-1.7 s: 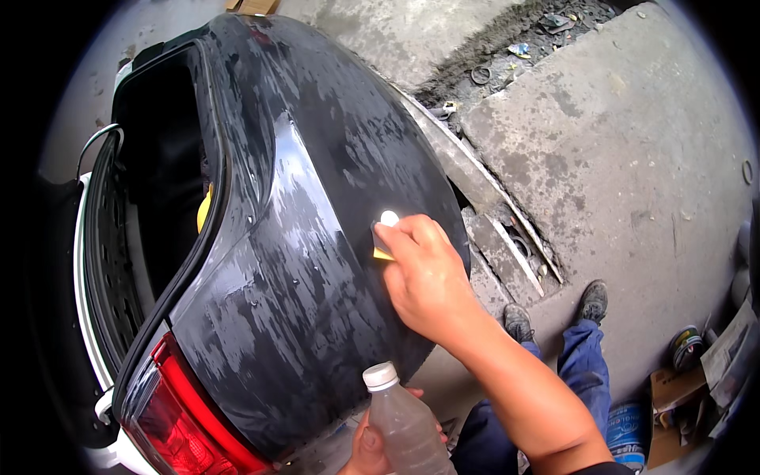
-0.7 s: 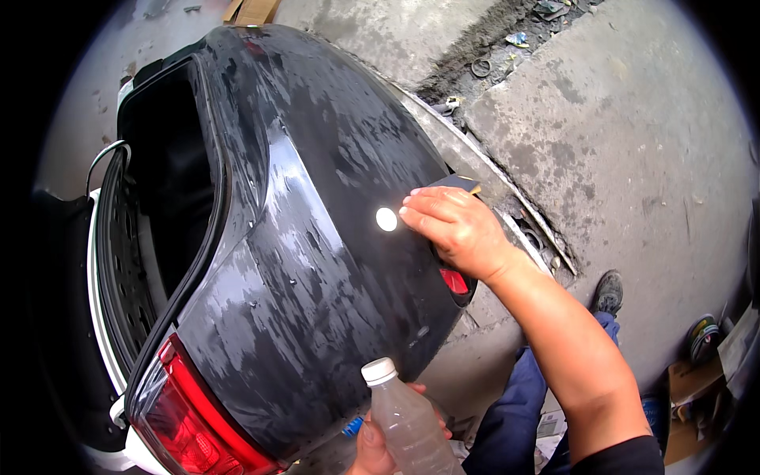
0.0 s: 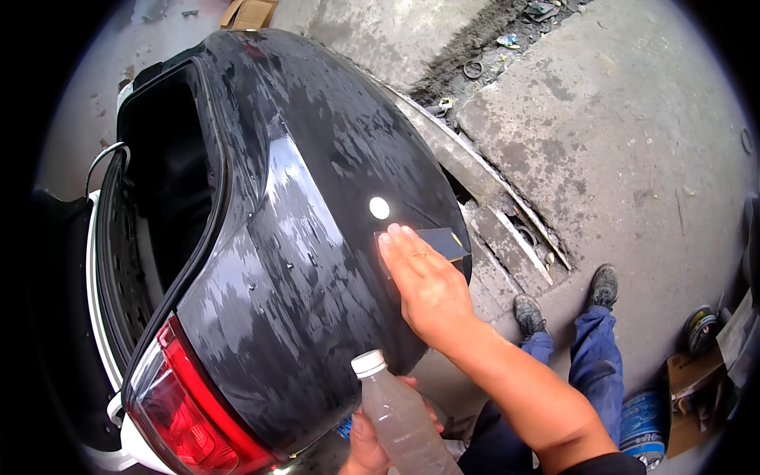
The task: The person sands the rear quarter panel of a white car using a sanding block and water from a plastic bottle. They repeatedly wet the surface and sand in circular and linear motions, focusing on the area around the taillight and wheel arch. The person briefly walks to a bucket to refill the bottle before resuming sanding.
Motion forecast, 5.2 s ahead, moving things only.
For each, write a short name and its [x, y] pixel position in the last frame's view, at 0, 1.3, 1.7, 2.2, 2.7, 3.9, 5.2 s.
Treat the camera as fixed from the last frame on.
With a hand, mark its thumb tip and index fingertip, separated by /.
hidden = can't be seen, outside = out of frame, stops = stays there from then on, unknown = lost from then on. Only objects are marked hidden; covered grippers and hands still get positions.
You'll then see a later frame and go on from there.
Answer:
folded dark sandpaper with yellow backing: [427, 246] [427, 325] [446, 324] [494, 271] [401, 242] [405, 257] [380, 268]
left hand: [339, 415]/[412, 378] [331, 413]/[405, 395] [335, 412]/[407, 392] [370, 430]/[415, 385] [367, 432]/[403, 393] [371, 431]/[401, 389] [362, 433]/[392, 390]
right hand: [402, 276]/[388, 238] [404, 350]/[389, 320] [421, 356]/[404, 328] [484, 288]/[503, 270] [374, 254]/[401, 200] [396, 280]/[409, 218] [374, 289]/[384, 222]

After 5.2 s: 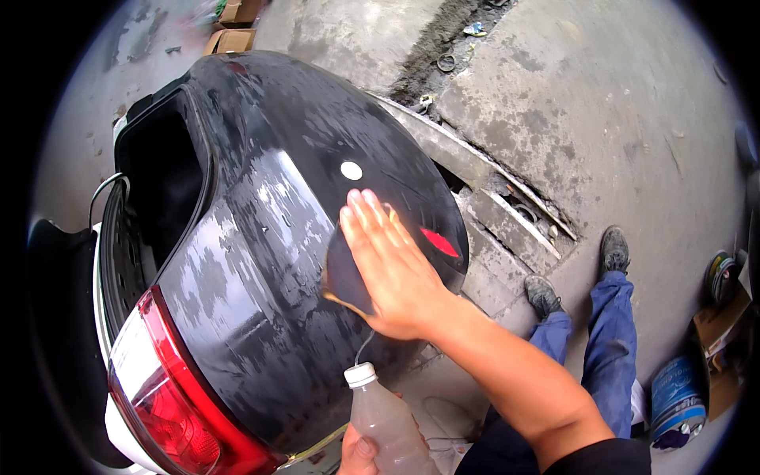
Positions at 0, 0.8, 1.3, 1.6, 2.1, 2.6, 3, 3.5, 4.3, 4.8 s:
clear plastic bottle with white cap: [386, 427] [389, 435] [395, 415] [387, 412] [390, 410] [403, 403] [413, 404] [432, 412] [406, 417] [408, 407]
folded dark sandpaper with yellow backing: [355, 261] [417, 300] [444, 309] [422, 294] [427, 290] [453, 259] [466, 283] [502, 321] [439, 319] [444, 302]
left hand: [357, 443]/[390, 397] [365, 443]/[387, 407] [380, 428]/[393, 395] [379, 423]/[384, 393] [383, 420]/[388, 391] [397, 405]/[402, 389] [403, 395]/[410, 392] [425, 404]/[427, 393] [395, 408]/[402, 403] [398, 402]/[404, 391]
right hand: [352, 285]/[352, 211] [394, 326]/[431, 276] [429, 317]/[457, 287] [392, 315]/[436, 274] [401, 309]/[442, 273] [440, 275]/[460, 248] [462, 305]/[472, 283] [485, 331]/[489, 311] [427, 322]/[454, 303] [430, 312]/[457, 287]

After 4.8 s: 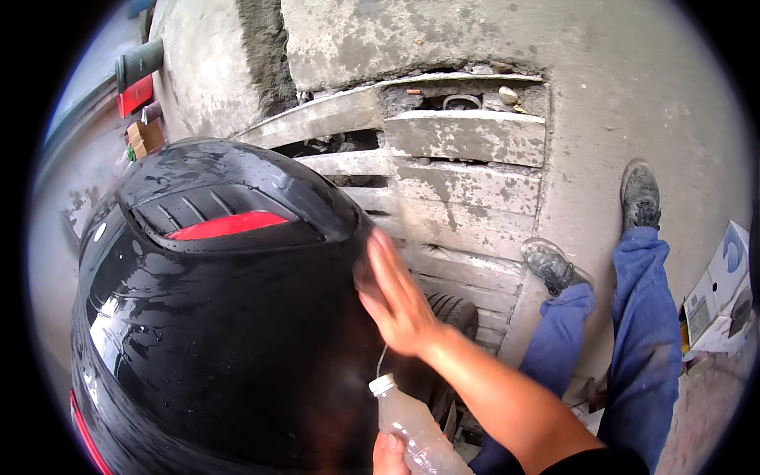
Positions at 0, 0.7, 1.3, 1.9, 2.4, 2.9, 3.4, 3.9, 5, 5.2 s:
clear plastic bottle with white cap: [414, 433] [404, 426] [410, 423] [420, 424] [430, 436] [441, 443] [438, 445] [436, 443] stops
folded dark sandpaper with yellow backing: [369, 273] [383, 292] [382, 273] [339, 199] [402, 271] [431, 293] [437, 306] [436, 338] [359, 260] [418, 355]
left hand: [382, 438]/[412, 408] [357, 426]/[401, 392] [368, 420]/[405, 389] [382, 420]/[413, 390] [399, 428]/[431, 413] [411, 434]/[436, 420] [416, 444]/[436, 429] [418, 446]/[438, 431] [409, 447]/[430, 418] [409, 453]/[429, 423]
right hand: [360, 297]/[374, 241] [371, 318]/[383, 260] [374, 278]/[385, 244] [333, 203]/[340, 187] [394, 275]/[395, 250] [417, 289]/[413, 289] [431, 308]/[432, 294] [429, 343]/[436, 322] [348, 288]/[369, 232] [406, 369]/[420, 336]

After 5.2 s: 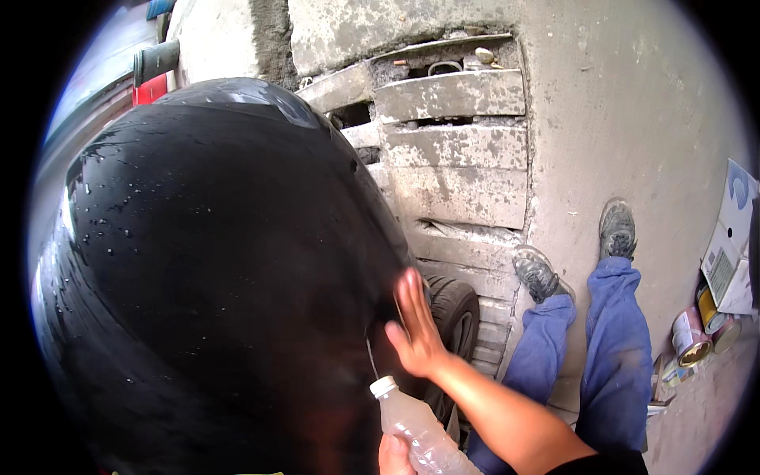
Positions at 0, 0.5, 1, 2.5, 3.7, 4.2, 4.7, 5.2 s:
clear plastic bottle with white cap: [417, 435] [400, 436] [379, 442] [403, 445] [401, 457] [398, 448] [410, 443] [420, 441]
folded dark sandpaper with yellow backing: [401, 306] [390, 313] [340, 324] [335, 198] [402, 360] [421, 273] [399, 214] [442, 287]
left hand: [384, 440]/[416, 408] [376, 448]/[400, 416] [352, 465]/[385, 420] [381, 458]/[404, 429] [370, 463]/[398, 430] [372, 455]/[401, 433] [391, 455]/[401, 430] [405, 456]/[416, 427]
right hand: [387, 326]/[404, 281] [371, 340]/[387, 285] [324, 358]/[340, 283] [323, 229]/[355, 167] [385, 370]/[411, 343] [413, 271]/[419, 271] [392, 215]/[392, 212] [431, 283]/[427, 296]

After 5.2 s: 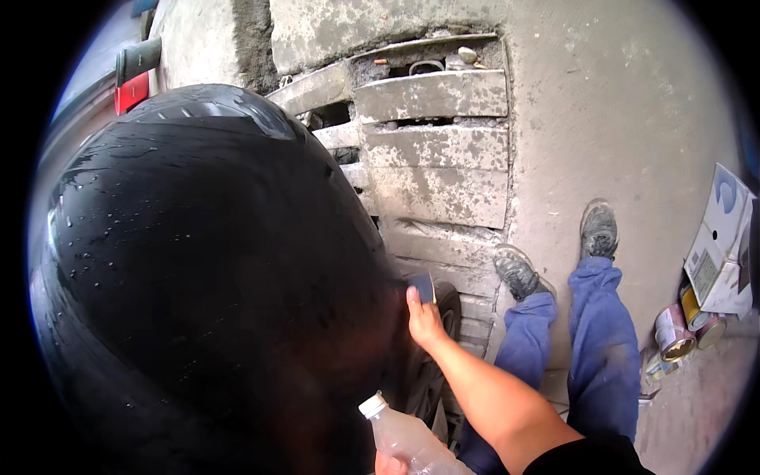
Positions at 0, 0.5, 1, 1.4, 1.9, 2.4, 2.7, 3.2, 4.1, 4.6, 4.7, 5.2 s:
clear plastic bottle with white cap: [407, 442] [389, 443] [368, 460] [359, 468] outside outside outside outside outside outside outside outside
folded dark sandpaper with yellow backing: [422, 290] [347, 248] [314, 342] [234, 280] [219, 349] [230, 400] [84, 208] [90, 213] [120, 186] [132, 200] [253, 209] [292, 206]
left hand: [394, 458]/[403, 428] [376, 459]/[384, 428] outside/[375, 440] outside/[366, 447] outside/[347, 456] outside/[331, 462] outside/[336, 462] outside/[302, 466] outside/[286, 455] outside/[303, 450] outside/[296, 452] outside/[306, 456]
right hand: [410, 287]/[407, 298] [331, 260]/[342, 212] [296, 368]/[293, 296] [228, 322]/[222, 232] [215, 386]/[186, 299] [233, 412]/[183, 355] [99, 288]/[84, 187] [106, 277]/[87, 182] [121, 239]/[130, 145] [140, 253]/[136, 154] [228, 263]/[241, 175] [257, 235]/[290, 173]

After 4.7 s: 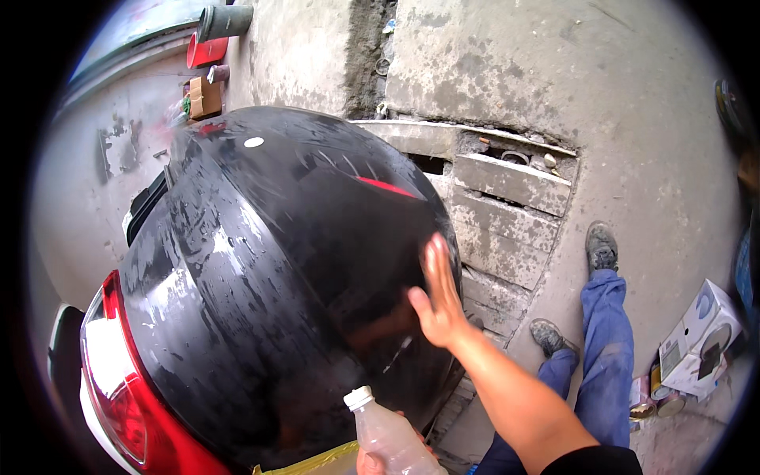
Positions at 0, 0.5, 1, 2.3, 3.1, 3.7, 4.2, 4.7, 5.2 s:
clear plastic bottle with white cap: [389, 438] [394, 440] [403, 444] [408, 471] [414, 467] [414, 474] [409, 474] [407, 473] [406, 466]
folded dark sandpaper with yellow backing: [429, 271] [437, 267] [445, 275] [409, 405] [406, 401] [415, 437] [411, 436] [422, 404] hidden
left hand: [365, 453]/[389, 418] [374, 455]/[393, 422] [382, 460]/[399, 425] outside/[411, 449] outside/[414, 451] outside/[413, 458] outside/[407, 459] outside/[406, 457] outside/[405, 451]
right hand: [399, 296]/[423, 246] [413, 279]/[436, 242] [420, 282]/[445, 246] [394, 420]/[409, 391] [391, 417]/[407, 394] [397, 442]/[417, 420] [398, 439]/[420, 417] [415, 406]/[437, 383] [432, 371]/[453, 347]

